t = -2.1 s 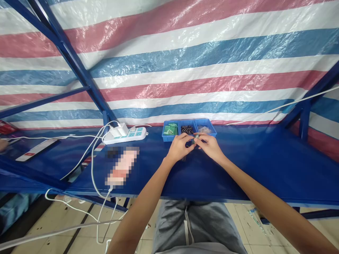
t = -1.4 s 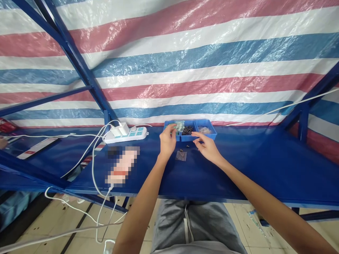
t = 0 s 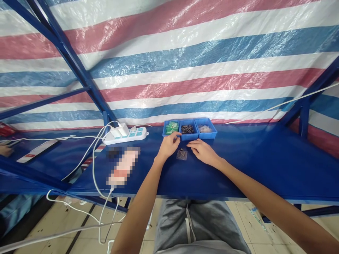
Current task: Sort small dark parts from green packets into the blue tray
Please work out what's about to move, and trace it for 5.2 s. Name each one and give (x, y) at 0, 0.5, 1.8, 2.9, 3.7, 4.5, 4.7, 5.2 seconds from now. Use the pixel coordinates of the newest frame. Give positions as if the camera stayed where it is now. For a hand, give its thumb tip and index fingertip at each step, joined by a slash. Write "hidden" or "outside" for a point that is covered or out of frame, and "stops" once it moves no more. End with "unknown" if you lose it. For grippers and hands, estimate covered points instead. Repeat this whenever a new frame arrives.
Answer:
left hand: (178, 138)/(182, 136) (180, 142)/(185, 142) (188, 144)/(190, 144) (188, 143)/(190, 146) (189, 145)/(190, 146) (184, 148)/(181, 144) (184, 151)/(181, 150) (187, 147)/(184, 149)
right hand: (193, 148)/(185, 147) (192, 147)/(187, 148) (192, 144)/(189, 143) (190, 145)/(189, 147) (190, 143)/(190, 147) (194, 140)/(193, 141) (189, 150)/(187, 152) (192, 147)/(188, 147)

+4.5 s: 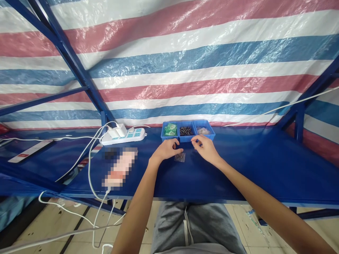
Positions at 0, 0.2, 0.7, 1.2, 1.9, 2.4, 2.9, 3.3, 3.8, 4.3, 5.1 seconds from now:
left hand: (183, 151)/(179, 147) (182, 153)/(179, 152) (186, 150)/(183, 152) (187, 144)/(186, 148) (188, 148)/(188, 149) (189, 149)/(188, 149) (186, 144)/(189, 145) (189, 147)/(189, 147) (189, 145)/(190, 143) (188, 144)/(191, 145) (186, 147)/(185, 146)
right hand: (193, 143)/(191, 143) (187, 153)/(186, 154) (191, 149)/(187, 149) (189, 149)/(189, 152) (190, 146)/(189, 147) (192, 146)/(189, 147) (189, 146)/(190, 144) (187, 147)/(190, 147) (191, 142)/(192, 147) (191, 144)/(191, 147) (190, 138)/(190, 140)

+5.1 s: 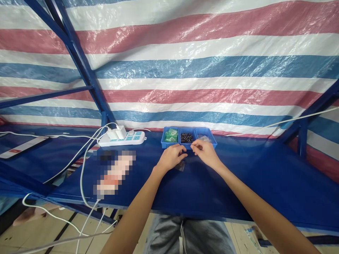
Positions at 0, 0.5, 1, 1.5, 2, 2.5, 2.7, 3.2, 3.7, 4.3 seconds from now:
small clear plastic bag: (180, 166) (180, 165) (184, 158) (188, 153) (188, 154) (190, 154) (189, 154) (188, 150) stops
left hand: (186, 155)/(186, 154) (184, 164)/(181, 157) (187, 159)/(185, 156) (188, 159)/(189, 153) (187, 155)/(187, 156) (190, 160)/(188, 157) (188, 155)/(187, 157) (187, 157)/(189, 149) (186, 151)/(188, 148) (190, 152)/(190, 153)
right hand: (191, 146)/(191, 148) (189, 157)/(185, 158) (189, 157)/(185, 156) (192, 153)/(192, 153) (189, 152)/(190, 155) (190, 152)/(190, 154) (190, 151)/(190, 153) (195, 149)/(191, 149) (191, 151)/(192, 155) (192, 148)/(191, 151)

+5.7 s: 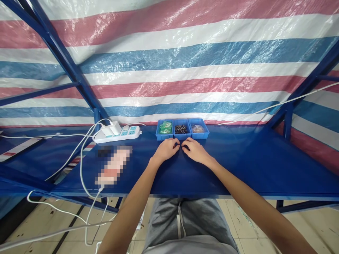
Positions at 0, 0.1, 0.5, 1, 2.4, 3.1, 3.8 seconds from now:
blue tray for green packets: (165, 129) (165, 129) (166, 129) (165, 141) (170, 146) (175, 139) (182, 133)
pile of green packets: (166, 128) (166, 128) (166, 128) (166, 139) (169, 146) (177, 139) (189, 143)
left hand: (178, 146)/(180, 146) (178, 146)/(180, 146) (165, 135)/(166, 132) (157, 130)/(158, 133) (163, 130)/(164, 132) (170, 132)/(168, 124) (189, 147)/(179, 122)
right hand: (184, 148)/(182, 148) (184, 148)/(181, 148) (186, 144)/(182, 142) (180, 150)/(174, 145) (174, 161)/(171, 142) (180, 152)/(179, 129) (182, 152)/(181, 131)

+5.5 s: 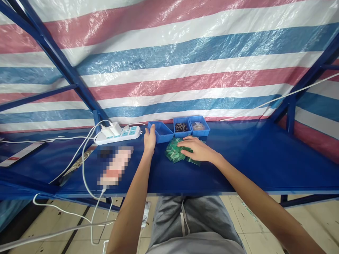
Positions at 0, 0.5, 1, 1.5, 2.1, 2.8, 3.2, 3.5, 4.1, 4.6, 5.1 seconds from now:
pile of green packets: (181, 151) (184, 150) (184, 150) (187, 151) (188, 152) (188, 152) (184, 152) (186, 154) stops
left hand: (154, 126)/(151, 126) (173, 135)/(174, 132) (175, 133)/(178, 132) (179, 140)/(183, 138) (183, 148)/(184, 148) (183, 157)/(183, 152) (184, 159)/(185, 152) (174, 134)/(176, 133) (177, 134)/(178, 132) (177, 133)/(178, 132) (179, 136)/(178, 132)
right hand: (182, 152)/(176, 147) (196, 135)/(191, 130) (197, 136)/(190, 131) (193, 147)/(189, 143) (193, 150)/(193, 148) (196, 161)/(192, 142) (191, 158)/(186, 149) (195, 133)/(191, 131) stops

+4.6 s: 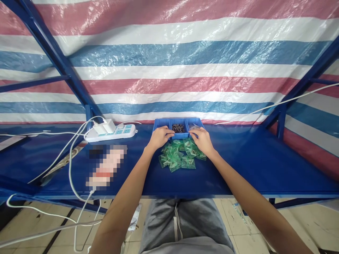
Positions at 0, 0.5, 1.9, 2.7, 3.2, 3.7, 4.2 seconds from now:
blue tray for dark parts: (179, 128) (179, 128) (190, 131) (182, 133) (181, 132) (184, 129) (189, 125)
pile of small dark parts: (178, 128) (178, 128) (191, 135) (183, 139) (181, 148) (183, 150) (183, 152)
left hand: (173, 134)/(175, 133) (175, 137)/(175, 133) (187, 151)/(182, 134) (187, 153)/(184, 139) (186, 154)/(184, 140) (188, 153)/(184, 139) (181, 141)/(182, 135)
right hand: (192, 134)/(188, 133) (193, 134)/(188, 133) (195, 132)/(200, 119) (187, 141)/(187, 125) (187, 142)/(184, 129) (193, 138)/(191, 125) (196, 128)/(198, 123)

